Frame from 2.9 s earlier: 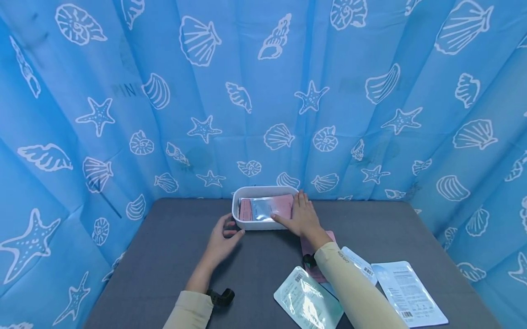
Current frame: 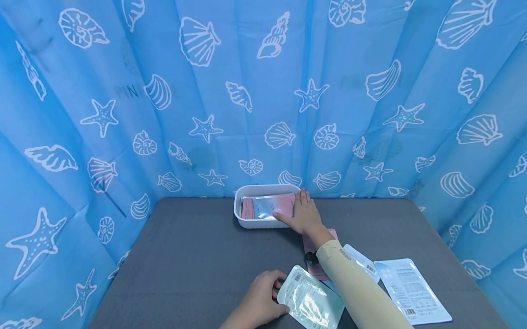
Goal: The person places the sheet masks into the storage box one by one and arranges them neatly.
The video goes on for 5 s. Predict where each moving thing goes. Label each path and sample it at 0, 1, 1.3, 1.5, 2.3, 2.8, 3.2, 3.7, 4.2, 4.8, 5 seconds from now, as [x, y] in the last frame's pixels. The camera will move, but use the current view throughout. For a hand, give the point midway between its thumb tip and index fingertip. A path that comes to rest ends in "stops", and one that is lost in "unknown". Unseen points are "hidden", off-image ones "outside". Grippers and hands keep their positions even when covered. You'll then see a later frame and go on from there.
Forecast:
mint green sheet mask packet: [310, 299] [308, 298] [303, 296] [302, 294] [287, 283] [274, 273] [255, 258] [245, 239] [238, 218] [244, 205] [246, 203]
left hand: [294, 295] [292, 295] [294, 291] [295, 290] [282, 275] [271, 259] [258, 243] [247, 223] [242, 206] [245, 190] [247, 188]

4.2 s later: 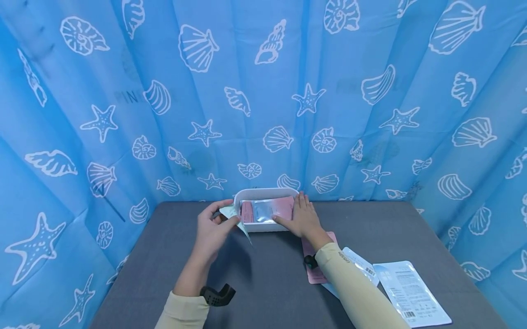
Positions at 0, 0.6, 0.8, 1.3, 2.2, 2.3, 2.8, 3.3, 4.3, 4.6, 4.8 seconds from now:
mint green sheet mask packet: [237, 221] [243, 209] [244, 206] [245, 211] [256, 212] [260, 213] stops
left hand: [241, 209] [243, 193] [246, 191] [239, 199] [248, 213] [252, 215] [257, 219] [250, 222] [238, 214] [246, 211] [249, 211]

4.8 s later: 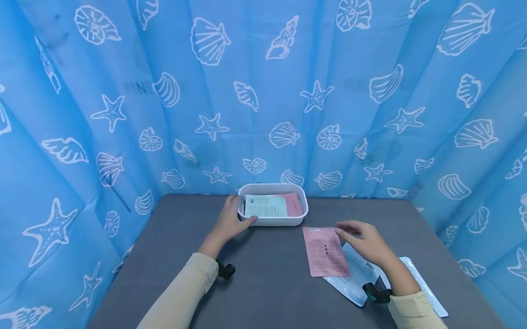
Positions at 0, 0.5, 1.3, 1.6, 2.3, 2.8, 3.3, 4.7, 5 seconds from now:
pink sheet mask packet: [326, 251] [326, 251] [329, 246] [326, 246] [327, 245] [330, 248] [320, 257] [325, 198] [316, 196]
right hand: [341, 228] [351, 241] [338, 243] [332, 240] [330, 239] [330, 242] [320, 244] [336, 196] [328, 197]

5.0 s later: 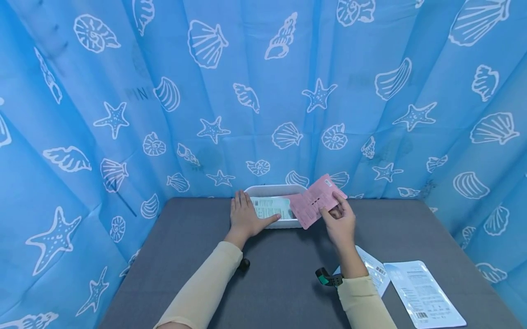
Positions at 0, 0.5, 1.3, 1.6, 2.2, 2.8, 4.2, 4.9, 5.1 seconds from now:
pink sheet mask packet: [317, 201] [308, 202] [302, 204] [291, 206] [291, 204] [289, 203] [282, 206] stops
right hand: [333, 199] [327, 202] [325, 208] [317, 212] [314, 210] [311, 205] [317, 221] [351, 241] [358, 243]

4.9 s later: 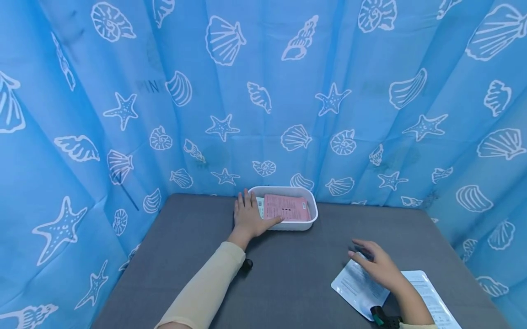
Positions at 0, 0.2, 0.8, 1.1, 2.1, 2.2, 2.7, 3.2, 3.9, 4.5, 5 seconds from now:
small light blue sheet mask packet: [361, 285] [361, 285] [361, 287] [362, 286] [362, 288] [362, 288] [360, 290] [357, 289] [355, 290] [347, 291] [345, 286]
right hand: [355, 247] [362, 250] [371, 263] [373, 267] [374, 279] [375, 280] [371, 279] [366, 274] [363, 273] [357, 269] [353, 263]

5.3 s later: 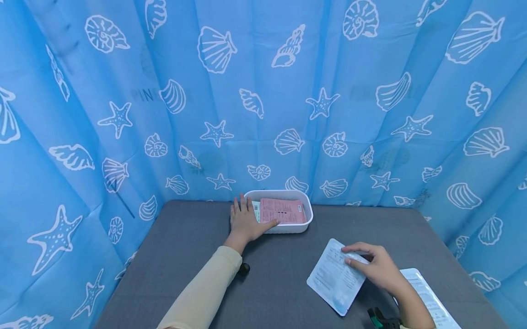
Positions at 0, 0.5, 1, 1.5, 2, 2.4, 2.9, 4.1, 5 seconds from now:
small light blue sheet mask packet: [338, 277] [336, 262] [332, 242] [327, 230] [326, 217] [323, 210] [308, 210] [288, 209] [284, 210]
right hand: [347, 255] [349, 242] [347, 227] [342, 216] [344, 204] [343, 201] [332, 207] [312, 211] [317, 210]

